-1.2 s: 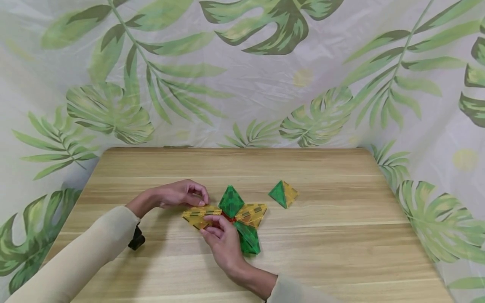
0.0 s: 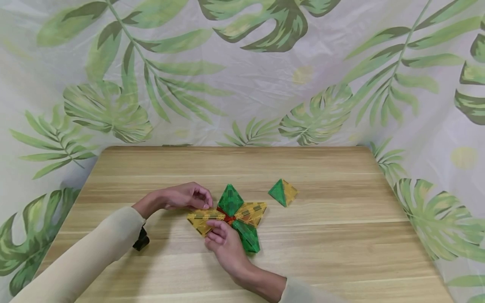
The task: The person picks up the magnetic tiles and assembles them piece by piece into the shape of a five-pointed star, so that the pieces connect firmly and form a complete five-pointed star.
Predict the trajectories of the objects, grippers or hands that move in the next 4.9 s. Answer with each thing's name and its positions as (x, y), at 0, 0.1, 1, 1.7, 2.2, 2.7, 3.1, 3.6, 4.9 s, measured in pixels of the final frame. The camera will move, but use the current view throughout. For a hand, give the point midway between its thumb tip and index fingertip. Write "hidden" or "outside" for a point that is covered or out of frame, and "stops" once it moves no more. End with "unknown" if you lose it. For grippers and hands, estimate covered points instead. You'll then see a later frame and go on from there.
yellow magnetic tile pair: (205, 220) (205, 220) (208, 220) (212, 218) (214, 218) (216, 216) (218, 212) (227, 199) (239, 205)
left hand: (201, 207) (202, 207) (206, 207) (202, 213) (202, 214) (203, 212) (205, 206) (216, 191) (200, 222)
right hand: (197, 231) (197, 231) (201, 230) (203, 229) (208, 230) (231, 217) (241, 211) (238, 231) (234, 203)

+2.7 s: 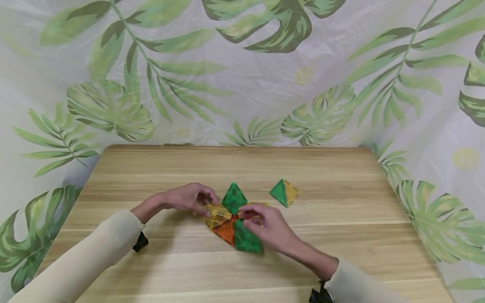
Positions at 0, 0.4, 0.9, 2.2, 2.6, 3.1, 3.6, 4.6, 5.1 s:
yellow magnetic tile pair: (217, 215) (219, 212) (228, 199) (240, 205) (248, 212) (251, 214) stops
green and yellow magnetic tile pair: (284, 192) (284, 192) (284, 192) (284, 192) (284, 192) (281, 193) (283, 194) (274, 191) (273, 190)
left hand: (205, 211) (206, 205) (218, 190) (201, 221) (202, 215) (215, 194) (240, 182) (255, 188) (255, 185)
right hand: (232, 217) (242, 211) (239, 231) (235, 203) (244, 209) (267, 194) (281, 193) (269, 191) (267, 192)

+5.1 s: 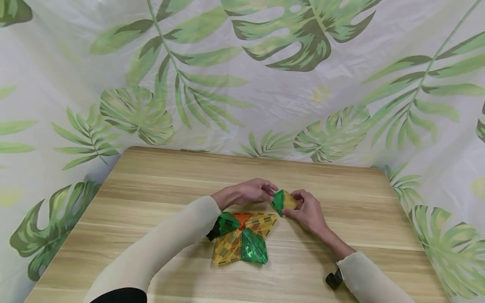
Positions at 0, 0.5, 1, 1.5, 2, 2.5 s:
green and yellow magnetic tile pair: (284, 201) (280, 205) (276, 199) (268, 192) (253, 199) (244, 203)
left hand: (266, 195) (264, 198) (259, 193) (249, 186) (234, 194) (227, 199)
right hand: (277, 202) (275, 202) (275, 195) (265, 189) (251, 196) (242, 200)

